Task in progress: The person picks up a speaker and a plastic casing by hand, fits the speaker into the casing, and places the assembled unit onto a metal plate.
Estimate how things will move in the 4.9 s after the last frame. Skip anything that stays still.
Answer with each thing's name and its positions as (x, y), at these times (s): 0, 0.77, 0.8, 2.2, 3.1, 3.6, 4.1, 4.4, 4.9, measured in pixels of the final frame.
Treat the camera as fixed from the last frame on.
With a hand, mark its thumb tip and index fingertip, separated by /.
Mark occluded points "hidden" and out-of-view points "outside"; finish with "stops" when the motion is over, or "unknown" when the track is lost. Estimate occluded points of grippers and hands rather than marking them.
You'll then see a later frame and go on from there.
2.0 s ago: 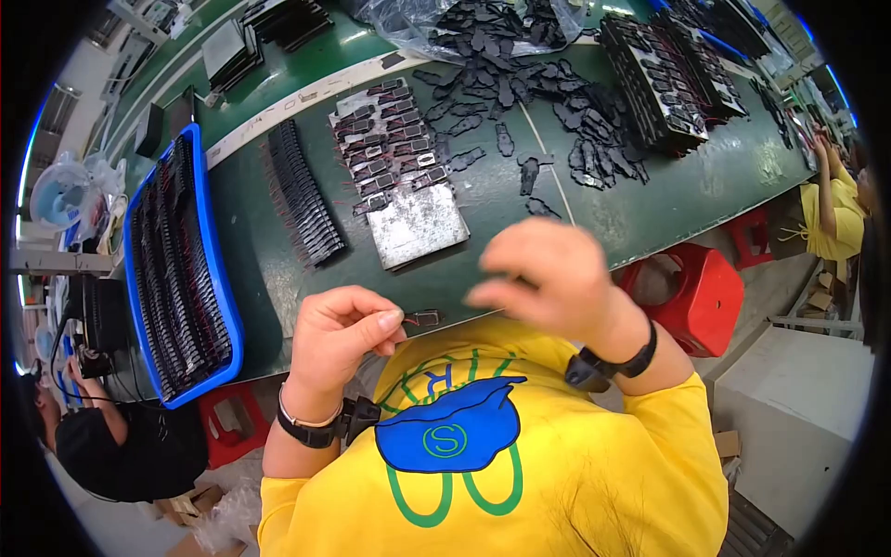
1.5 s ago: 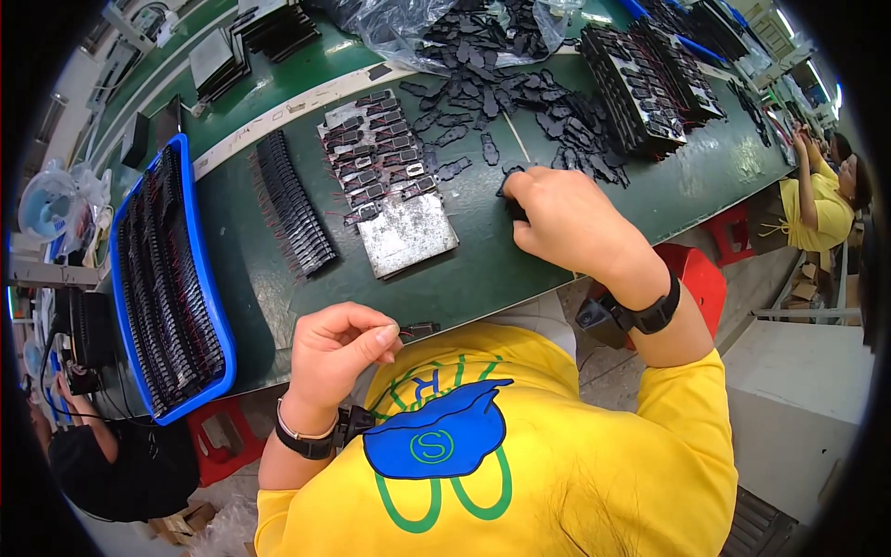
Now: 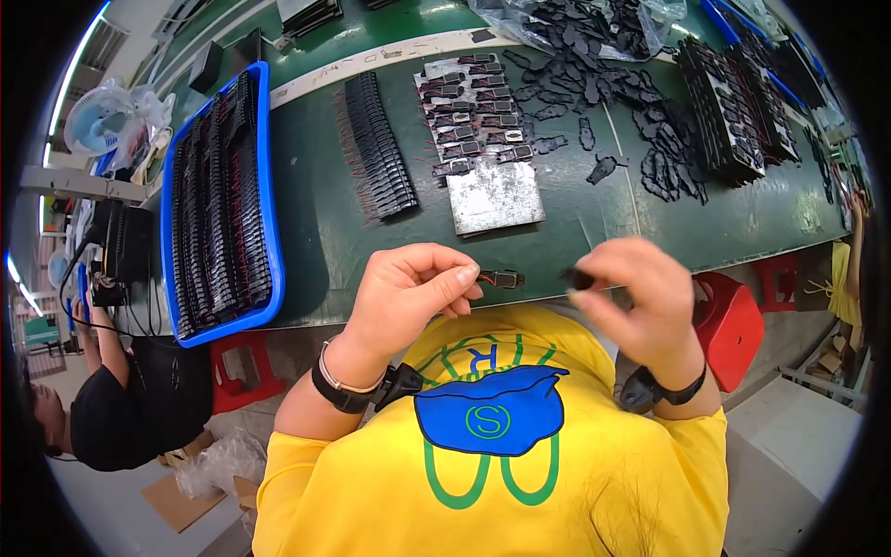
small wired speaker in black housing: (504, 280) (501, 285) (500, 285) (489, 301) (491, 301) (467, 276) (402, 218) stops
flat black plastic casing cover: (578, 278) (507, 286) (507, 286) (493, 297) (493, 298) (470, 274) (402, 217) stops
small wired speaker in black housing: (452, 168) (452, 168) (452, 168) (452, 168) (452, 168) (452, 168) (452, 168) (454, 170) (472, 258)
left hand: (466, 269)/(476, 267) (477, 274)/(489, 272) (477, 274)/(489, 272) (471, 310)/(464, 295) (489, 313)/(483, 284) (446, 285)/(447, 269) (391, 233)/(382, 223) (399, 242)/(388, 223) (453, 261)/(459, 241)
right hand: (585, 288)/(594, 260) (534, 298)/(530, 272) (534, 298)/(530, 272) (506, 319)/(505, 279) (511, 312)/(517, 295) (504, 301)/(502, 268) (500, 179)/(493, 158) (476, 179)/(468, 159) (494, 272)/(490, 248)

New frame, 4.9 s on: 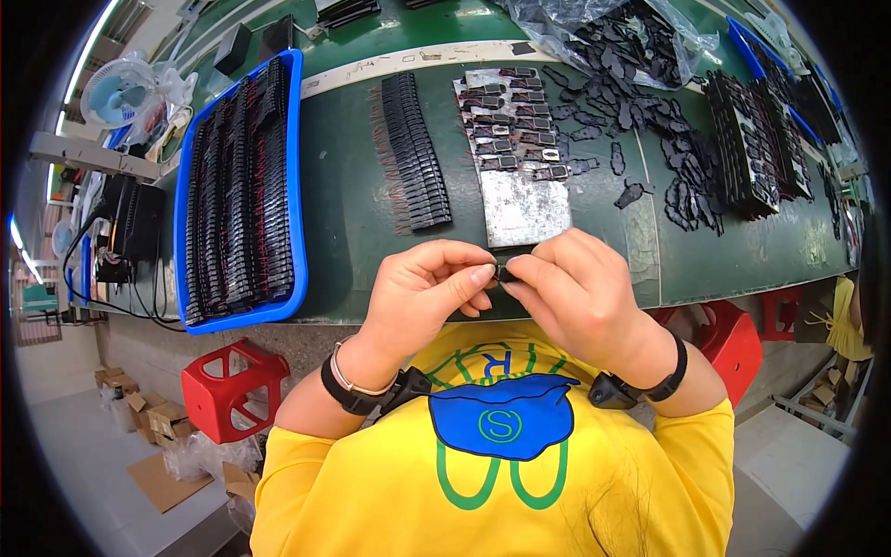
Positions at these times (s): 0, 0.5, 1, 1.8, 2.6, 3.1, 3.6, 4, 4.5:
small wired speaker in black housing: (504, 273) (518, 286) (511, 282) (510, 308) (512, 311) (514, 313) (515, 315) (524, 303) (527, 295)
flat black plastic casing cover: (617, 159) (617, 159) (617, 159) (617, 159) (617, 159) (632, 160) (631, 172) (640, 178) (533, 309)
flat black plastic casing cover: hidden hidden hidden (666, 190) (632, 173) (634, 166) (636, 159) stops
left hand: (482, 273)/(488, 253) (494, 284)/(499, 271) (479, 282)/(492, 266) (476, 292)/(484, 291) (478, 297)/(485, 294) (479, 299)/(486, 296) (480, 302)/(488, 298) (486, 281)/(495, 283) (502, 287)/(510, 286)
right hand: (521, 287)/(522, 265) (520, 299)/(520, 274) (528, 299)/(526, 282) (661, 204)/(658, 181) (648, 184)/(638, 166) (644, 182)/(628, 166) (642, 184)/(628, 163) (645, 187)/(638, 158) (555, 321)/(558, 300)

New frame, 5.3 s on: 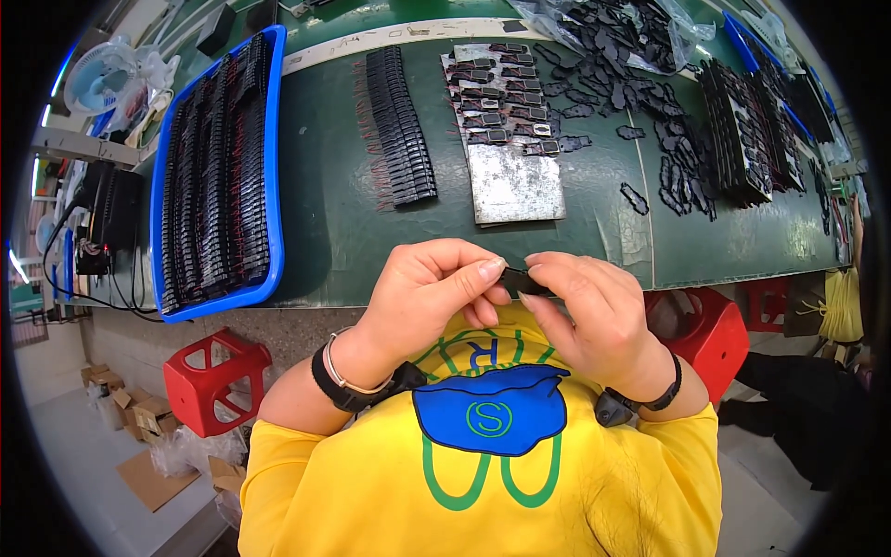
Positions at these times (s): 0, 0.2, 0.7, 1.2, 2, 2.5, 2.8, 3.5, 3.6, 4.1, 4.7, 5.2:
small wired speaker in black housing: (512, 280) (514, 280) (513, 285) (513, 288) (499, 296) (504, 302) (502, 301) (508, 297) (509, 292) (496, 296) (492, 291) (500, 287)
flat black plastic casing cover: (521, 281) (521, 282) (518, 285) (518, 287) (509, 294) (511, 301) (512, 300) (516, 296) (516, 292) (503, 296) (502, 290) (512, 289)
right hand: (537, 296)/(542, 271) (537, 296)/(542, 271) (536, 298)/(539, 276) (533, 297)/(535, 279) (510, 314)/(512, 283) (514, 311)/(522, 293) (516, 312)/(525, 298) (511, 307)/(516, 290) (509, 300)/(514, 281) (503, 305)/(507, 286) (504, 307)/(505, 283) (509, 305)/(514, 275)

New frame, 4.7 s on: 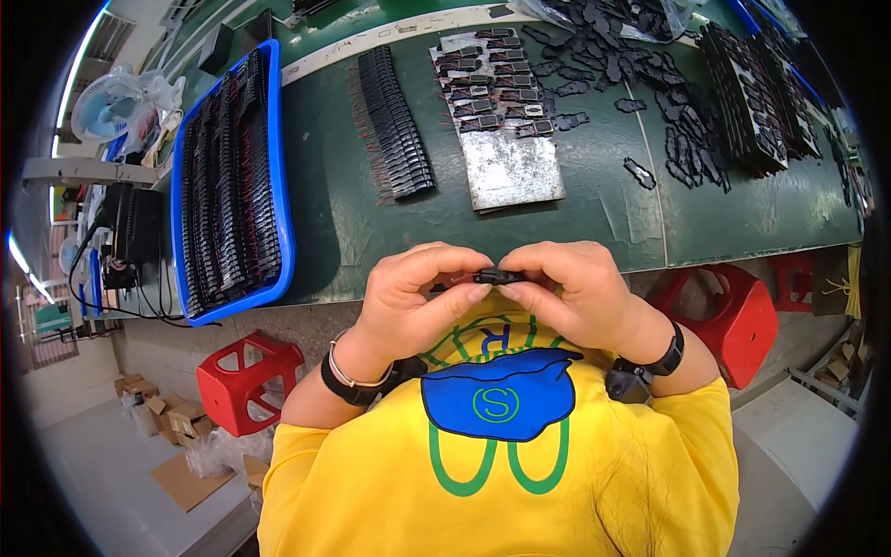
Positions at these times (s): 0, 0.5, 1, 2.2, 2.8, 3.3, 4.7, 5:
small wired speaker in black housing: (496, 277) (502, 273) (499, 267) (509, 270) stops
flat black plastic casing cover: (500, 276) (509, 274) (506, 270) (607, 202) stops
left hand: (479, 293)/(482, 266) (490, 292)/(496, 259) (484, 278)/(495, 251) (482, 273)/(492, 245) (486, 265)/(487, 246) (507, 287)/(509, 270) (491, 259)/(505, 256) (488, 256)/(505, 255)
right hand: (509, 293)/(507, 268) (513, 291)/(514, 259) (510, 292)/(516, 264) (533, 275)/(543, 248) (530, 278)/(534, 263) (530, 282)/(528, 256) (540, 284)/(533, 275) (534, 286)/(532, 270)

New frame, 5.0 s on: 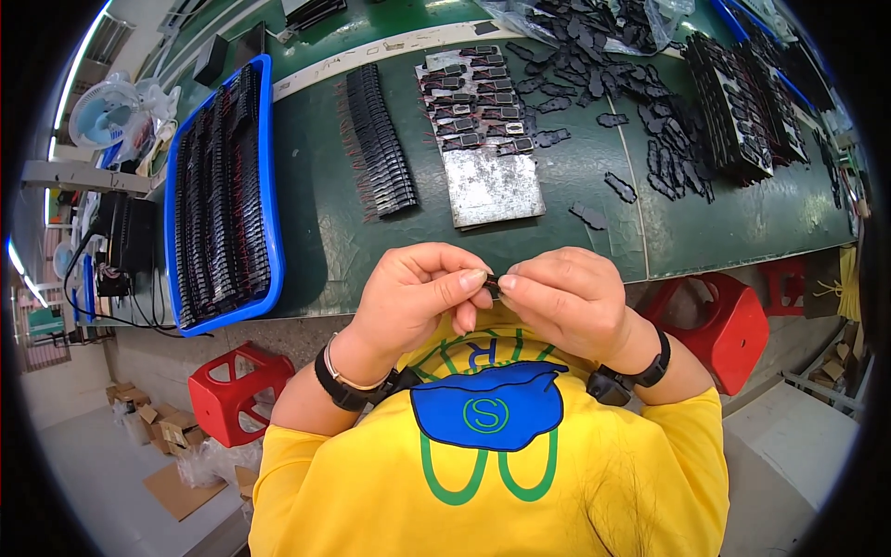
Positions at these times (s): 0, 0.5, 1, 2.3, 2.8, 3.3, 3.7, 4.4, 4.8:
small wired speaker in black housing: (494, 284) (499, 274) (495, 270) (493, 280) (490, 292) (495, 298) (495, 299) (478, 293) (405, 223)
flat black plastic casing cover: (588, 216) (593, 222) (595, 244) (497, 279) (493, 289) (498, 295) (497, 297) (480, 292) (406, 221)
left hand: (468, 272)/(485, 270) (464, 269)/(474, 262) (461, 266)/(471, 260) (463, 272)/(485, 267) (475, 306)/(481, 286) (474, 305)/(472, 287) (484, 307)/(479, 293) (475, 307)/(472, 284) (402, 246)/(396, 236)
right hand: (514, 300)/(510, 285) (593, 237)/(604, 209) (588, 249)/(590, 225) (522, 290)/(518, 271) (520, 298)/(513, 282) (513, 316)/(513, 282) (508, 311)/(512, 290) (501, 305)/(504, 288) (513, 245)/(513, 220)

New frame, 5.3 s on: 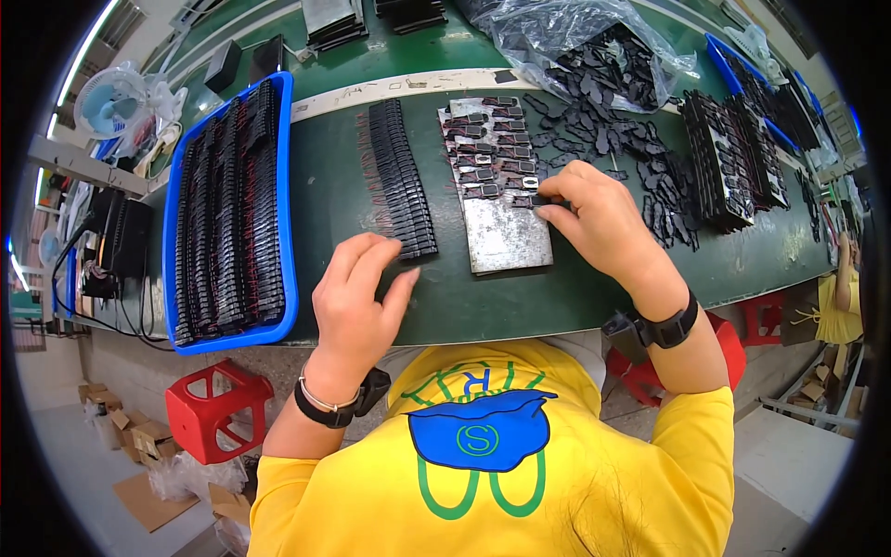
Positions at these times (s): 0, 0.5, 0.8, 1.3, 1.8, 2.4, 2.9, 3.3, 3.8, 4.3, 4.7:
small wired speaker in black housing: (529, 201) (506, 295) (509, 305) (505, 301) (504, 309) (510, 312) (513, 313) (509, 318) (516, 305) (508, 303) (506, 307)
flat black plastic casing cover: (618, 240) (618, 240) (618, 240) (618, 240) (618, 240) (620, 244) (621, 239) (611, 255) (610, 258) (519, 313) (515, 309)
left hand: (409, 277)/(401, 254) (480, 287)/(488, 279) (487, 299)/(490, 288) (481, 303)/(483, 289) (483, 297)/(490, 294) (477, 296)/(485, 294) (474, 301)/(486, 297) (472, 303)/(482, 300) (482, 293)/(492, 290) (481, 293)/(493, 294) (482, 298)/(495, 298)
right hand: (547, 213)/(547, 191) (521, 307)/(526, 284) (515, 320)/(516, 295) (516, 317)/(519, 302) (523, 322)/(520, 310) (630, 263)/(640, 239) (624, 246)/(630, 230) (619, 266)/(623, 247) (602, 273)/(606, 250) (530, 327)/(536, 304) (529, 325)/(533, 301)

